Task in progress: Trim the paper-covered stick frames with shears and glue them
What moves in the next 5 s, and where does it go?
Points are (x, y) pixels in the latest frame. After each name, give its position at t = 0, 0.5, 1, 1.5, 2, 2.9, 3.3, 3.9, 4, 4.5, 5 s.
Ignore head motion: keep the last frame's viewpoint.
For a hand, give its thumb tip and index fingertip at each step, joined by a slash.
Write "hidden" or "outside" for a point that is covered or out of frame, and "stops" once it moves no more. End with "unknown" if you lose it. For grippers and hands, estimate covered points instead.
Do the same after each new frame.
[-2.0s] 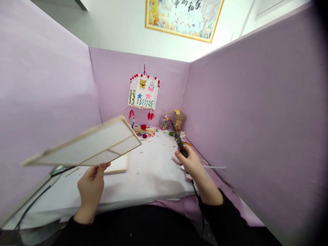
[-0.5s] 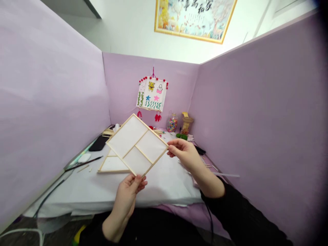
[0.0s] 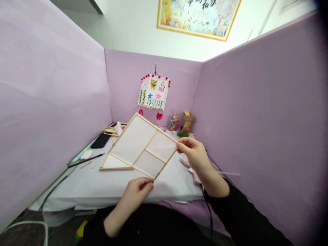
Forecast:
paper-covered stick frame: (145, 147) (155, 167) (154, 167) (138, 159) (155, 143) (156, 156) (156, 156) (157, 154) (158, 152) (154, 141) (153, 140)
pink hot glue gun: (192, 169) (192, 169) (192, 169) (192, 169) (191, 161) (156, 135) (153, 138) (158, 135) (159, 134) (162, 125) (162, 123)
left hand: (153, 188)/(155, 192) (158, 150)/(160, 146) (154, 150)/(156, 148) (118, 142)/(115, 139) (138, 136)/(139, 134) (142, 154)/(145, 150) (144, 155)/(145, 151) (149, 144)/(149, 142) (150, 141)/(150, 142) (149, 130)/(147, 132) (149, 129)/(149, 130)
right hand: (178, 143)/(178, 144) (166, 146)/(166, 142) (165, 145)/(165, 148) (201, 164)/(204, 171) (190, 161)/(200, 163) (154, 138)/(155, 141) (151, 140)/(153, 145) (154, 136)/(154, 141) (155, 134)/(155, 139) (160, 128)/(157, 131) (161, 127)/(158, 131)

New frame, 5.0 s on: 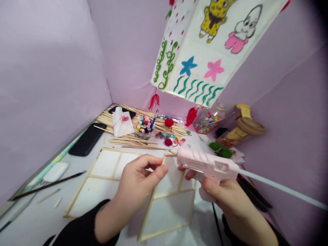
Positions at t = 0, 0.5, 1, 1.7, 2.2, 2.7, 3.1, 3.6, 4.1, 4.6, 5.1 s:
pink hot glue gun: (209, 167) (212, 174) (211, 173) (210, 172) (209, 171) (208, 171) (206, 171) (204, 170) (204, 170) (204, 169) (205, 167)
right hand: (204, 180)/(188, 171) (207, 190)/(192, 177) (208, 190)/(191, 179) (205, 189)/(191, 180) (203, 187)/(190, 179) (201, 187)/(188, 178) (199, 187)/(186, 177) (199, 187)/(186, 179) (199, 186)/(185, 177) (200, 185)/(184, 177) (202, 182)/(185, 173)

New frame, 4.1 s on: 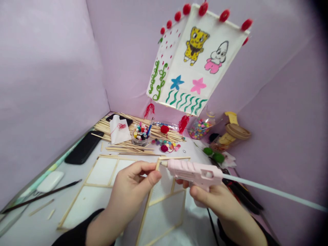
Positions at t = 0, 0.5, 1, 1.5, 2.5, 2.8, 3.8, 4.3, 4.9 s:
paper-covered stick frame: (164, 200) (164, 200) (164, 200) (164, 200) (165, 200) (165, 202) (155, 176) (150, 182) (149, 180)
pink hot glue gun: (196, 174) (195, 173) (196, 171) (197, 174) (199, 172) (197, 173) (239, 221) (232, 234) (226, 232)
left hand: (160, 171)/(160, 169) (160, 171)/(160, 171) (160, 173)/(160, 172) (160, 171)/(159, 170) (161, 173)/(159, 171) (161, 174)/(161, 173) (147, 184)/(151, 180) (134, 198)/(139, 193) (133, 198)/(138, 190)
right hand: (191, 188)/(179, 181) (191, 187)/(178, 182) (193, 184)/(179, 178) (193, 188)/(180, 184) (194, 187)/(183, 186) (193, 189)/(182, 186) (209, 233)/(199, 212) outside/(192, 224) outside/(204, 239)

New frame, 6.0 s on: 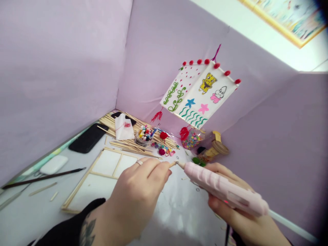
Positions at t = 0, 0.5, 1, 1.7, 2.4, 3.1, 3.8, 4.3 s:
paper-covered stick frame: (171, 166) (170, 165) (171, 164) (172, 165) (166, 205) stops
pink hot glue gun: (224, 187) (224, 188) (224, 185) (235, 176) (213, 185) (205, 185) (205, 185) (212, 183)
left hand: (167, 173)/(172, 167) (168, 172)/(172, 167) (170, 172)/(174, 167) (169, 171)/(173, 166) (150, 175)/(149, 165) (148, 177)/(157, 161) (149, 176)/(159, 158) (148, 173)/(157, 175)
right hand: (211, 196)/(210, 200) (214, 196)/(213, 199) (214, 193)/(210, 193) (240, 192)/(214, 183) (210, 184)/(203, 181) (203, 185)/(195, 185) (204, 185)/(196, 186) (213, 186)/(205, 188)

